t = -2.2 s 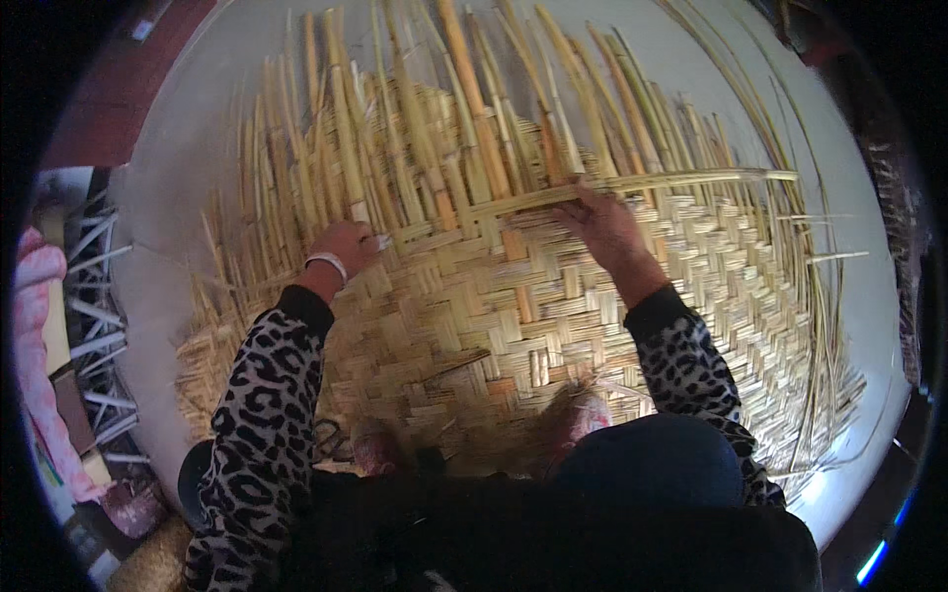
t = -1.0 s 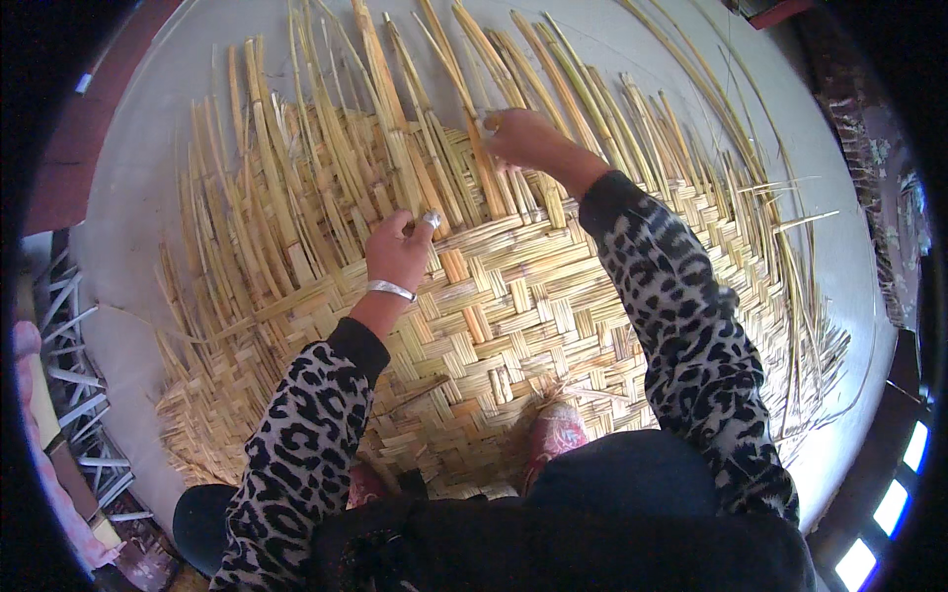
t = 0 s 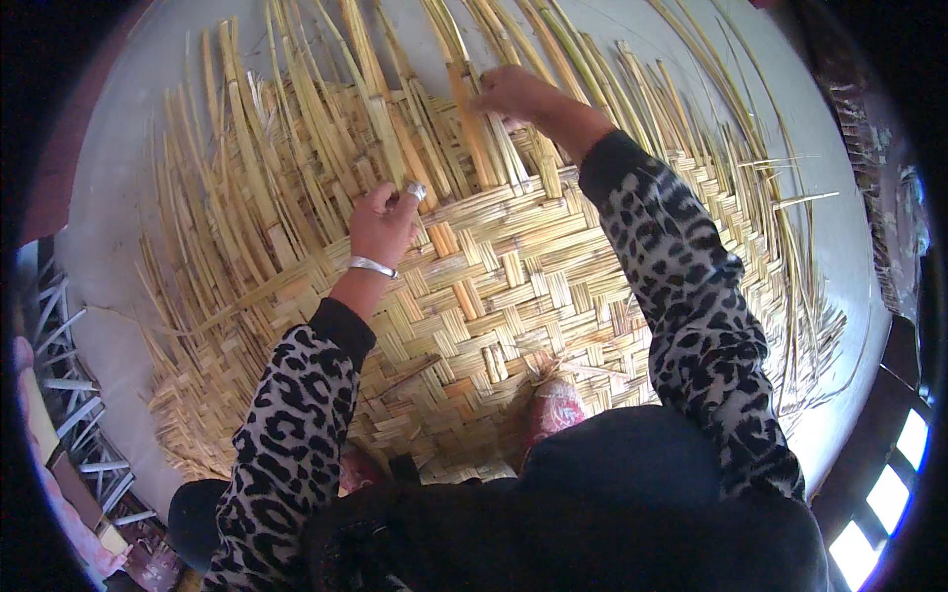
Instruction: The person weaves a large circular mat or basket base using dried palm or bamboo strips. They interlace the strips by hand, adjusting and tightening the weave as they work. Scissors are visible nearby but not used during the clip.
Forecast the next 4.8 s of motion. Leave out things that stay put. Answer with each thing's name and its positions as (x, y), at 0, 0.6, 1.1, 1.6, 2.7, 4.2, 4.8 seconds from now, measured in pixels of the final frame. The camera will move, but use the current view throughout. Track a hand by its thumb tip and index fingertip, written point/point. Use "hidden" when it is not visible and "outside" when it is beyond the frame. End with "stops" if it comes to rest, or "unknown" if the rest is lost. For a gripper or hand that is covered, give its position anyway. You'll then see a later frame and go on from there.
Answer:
long pale yellow-green reed strip: (350, 252) (349, 245) (352, 241) (362, 239) (419, 208) (462, 200) (499, 183)
left hand: (419, 190)/(404, 212) (421, 211)/(414, 207) (413, 219)/(415, 195) (415, 234)/(439, 202) (529, 134)/(510, 128) (533, 173)/(538, 153) (596, 159)/(594, 138)
right hand: (471, 108)/(484, 101) (497, 118)/(489, 110) (555, 158)/(562, 151) (555, 160)/(557, 153) (540, 106)/(542, 95) (603, 145)/(603, 141) (682, 137)/(665, 132)

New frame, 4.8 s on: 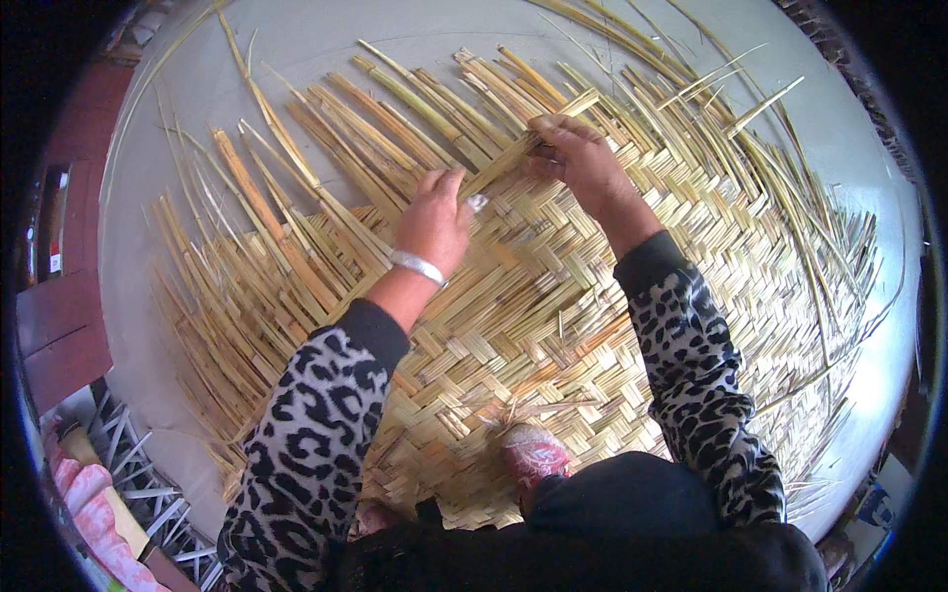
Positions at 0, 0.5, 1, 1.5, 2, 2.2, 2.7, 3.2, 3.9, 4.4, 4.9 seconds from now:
long pale yellow-green reed strip: (378, 277) (383, 264) (380, 267) (373, 251) (356, 251) (355, 252) (392, 224) (372, 212) (375, 214) (383, 250) (365, 294)
left hand: (468, 201)/(461, 179) (470, 169)/(457, 183) (463, 166)/(458, 182) (482, 173)/(474, 178) (484, 177)/(480, 181) (477, 177)/(478, 175) (545, 142)/(539, 131) (533, 115)/(521, 106) (519, 106)/(522, 110) (381, 190)/(381, 181) (247, 402)/(253, 402)
right hand: (549, 124)/(533, 128) (484, 112)/(490, 115) (467, 133)/(480, 118) (521, 110)/(519, 109) (530, 122)/(537, 115) (537, 127)/(542, 124) (579, 103)/(565, 101) (510, 59)/(522, 74) (519, 70)/(521, 78) (513, 106)/(531, 91) (546, 138)/(535, 72)

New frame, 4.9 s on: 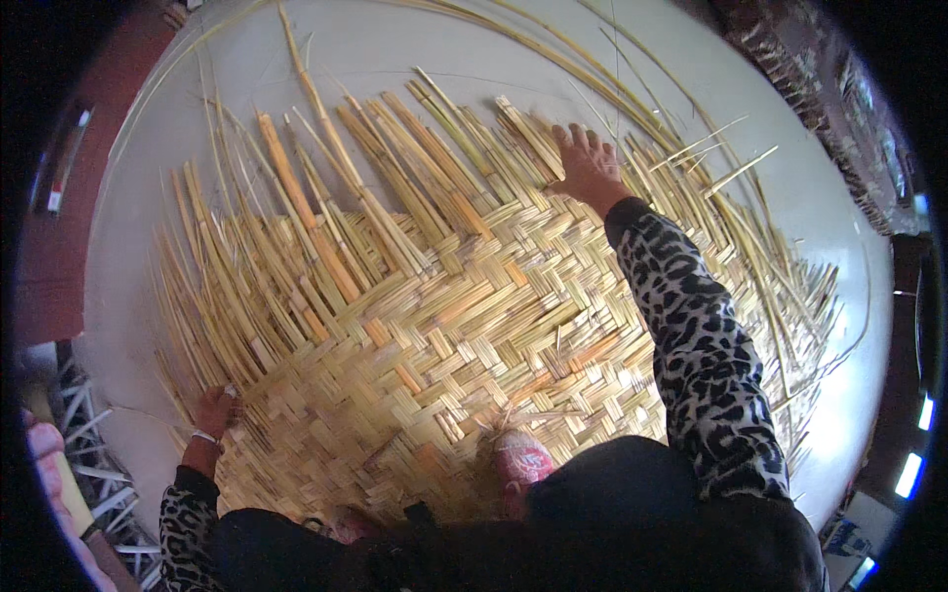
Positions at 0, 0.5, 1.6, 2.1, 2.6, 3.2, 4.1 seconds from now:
long pale yellow-green reed strip: (363, 306) (346, 320) (310, 347) (325, 337) (329, 331) (342, 310) (343, 324)
left hand: (228, 390)/(234, 393) (239, 401)/(240, 391) (215, 376)/(205, 366) (235, 368)/(227, 371) (240, 366)/(237, 358) (245, 343)/(251, 343) (220, 386)/(220, 371)
right hand: (557, 185)/(559, 128) (454, 365)/(441, 329) (267, 357)/(278, 345) (274, 357)/(284, 343) (267, 359)/(274, 342) (262, 345)/(277, 343) (285, 354)/(280, 347)

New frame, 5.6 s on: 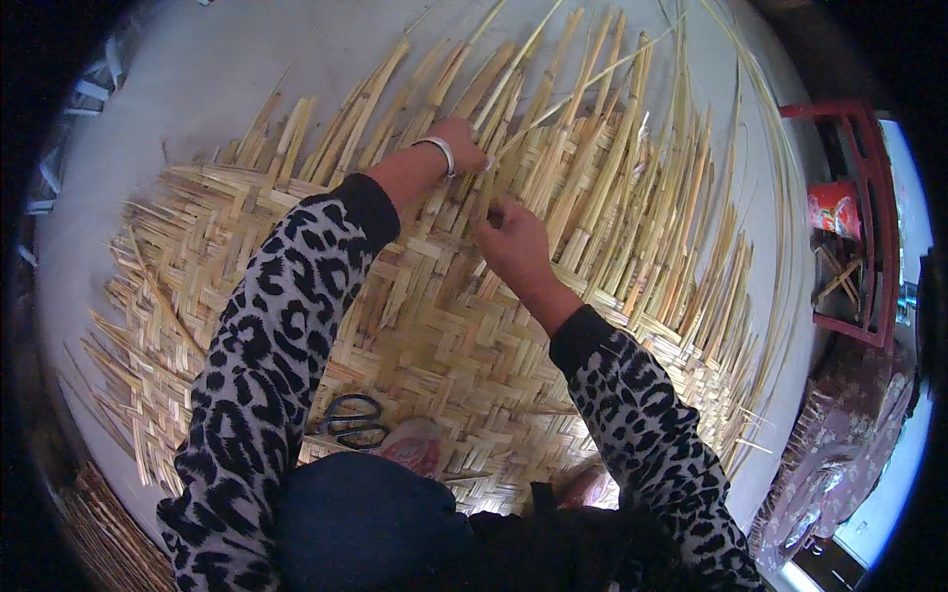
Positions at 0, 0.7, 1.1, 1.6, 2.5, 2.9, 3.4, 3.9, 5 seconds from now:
long pale yellow-green reed strip: (578, 281) (572, 285) (566, 283) (548, 266) (524, 259) (521, 253) (502, 252) (478, 224) (467, 220)
left hand: (484, 165)/(463, 147) (476, 160)/(475, 163) (357, 152)/(361, 132) (320, 176)/(321, 161) (404, 157)/(381, 152) (391, 168)/(391, 155) (297, 142)/(303, 119) (265, 164)/(270, 147) (315, 154)/(326, 140)
right hand: (478, 219)/(485, 210) (468, 227)/(476, 207) (472, 222)/(473, 212) (454, 216)/(458, 205) (416, 197)/(425, 198) (403, 198)/(412, 188) (404, 199)/(409, 188) (338, 185)/(339, 166) (335, 175)/(337, 155)

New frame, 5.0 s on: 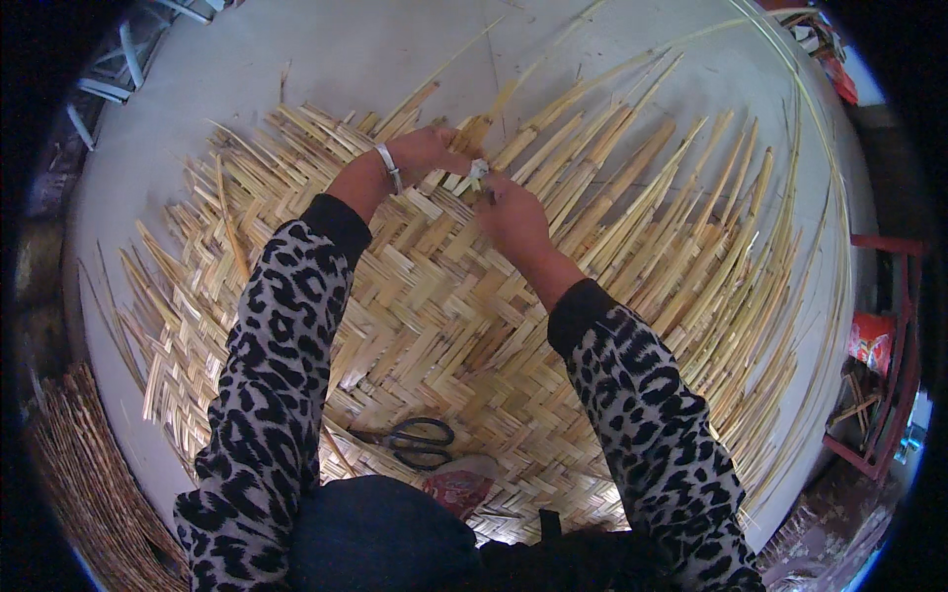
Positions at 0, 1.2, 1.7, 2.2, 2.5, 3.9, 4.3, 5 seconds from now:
long pale yellow-green reed strip: (592, 289) (572, 281) stops
orange-tan reed strip: (244, 274) (244, 274) (268, 341) (269, 354) (259, 368) (452, 355) (517, 348) (589, 360)
thin cream reed strip: hidden (286, 397) (286, 397) (286, 397) (286, 397) (265, 372) (414, 304) (558, 465)
left hand: (469, 168)/(478, 155) (311, 215)/(294, 205) (275, 321)/(269, 324) (264, 312)/(263, 302) (279, 299)/(280, 285) (222, 324)/(224, 318) (395, 189)/(402, 170) (587, 356)/(597, 346)
right hand: (483, 197)/(487, 176) (431, 448)/(412, 427) (443, 468)/(427, 440) (450, 433)/(439, 415) (464, 428)/(453, 410) (588, 408)/(593, 404) (607, 398)/(609, 391) (642, 402)/(637, 413)

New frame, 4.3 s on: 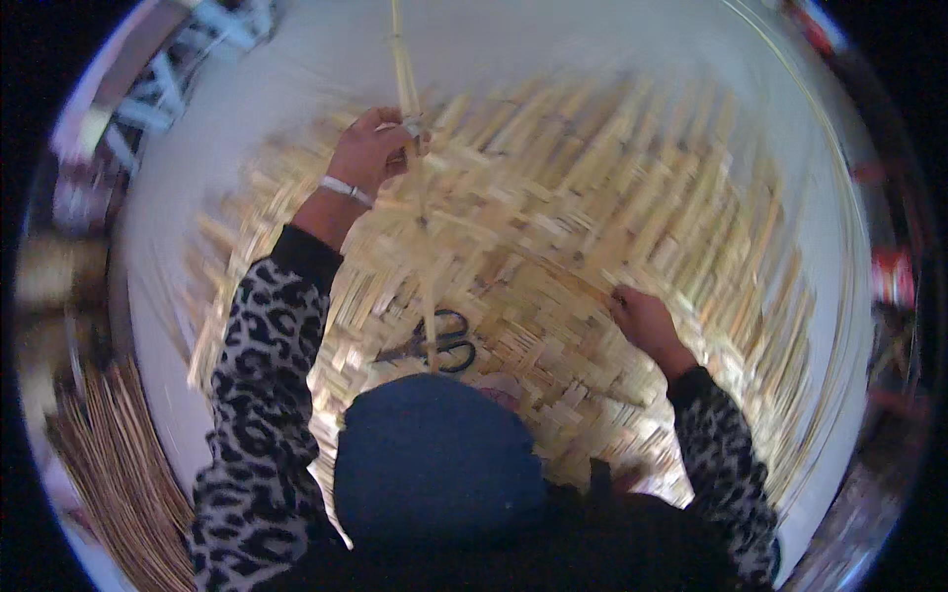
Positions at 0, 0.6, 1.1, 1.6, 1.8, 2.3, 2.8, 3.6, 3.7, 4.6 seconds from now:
orange-tan reed strip: (511, 249) (529, 202) (484, 181) (512, 166) (547, 148) (656, 143) (652, 142) (499, 142) (505, 146) (470, 150)
thin cream reed strip: (419, 200) (561, 366) stops
left hand: (402, 134)/(407, 126) (568, 242)/(578, 238) (528, 208)/(527, 205) (517, 176)/(526, 170) (552, 150)/(554, 155) (600, 161)/(583, 148) (611, 159)/(589, 144) (514, 166)/(514, 155) (506, 159)/(506, 147) (492, 163)/(488, 165)
right hand: (609, 304)/(613, 303) (639, 295)/(641, 316) (605, 405)/(602, 379) (622, 275)/(627, 265) (632, 268)/(631, 277) (641, 240)/(636, 229) (623, 214)/(616, 209) (614, 227)/(615, 241) (615, 224)/(614, 238) (613, 223)/(617, 223)

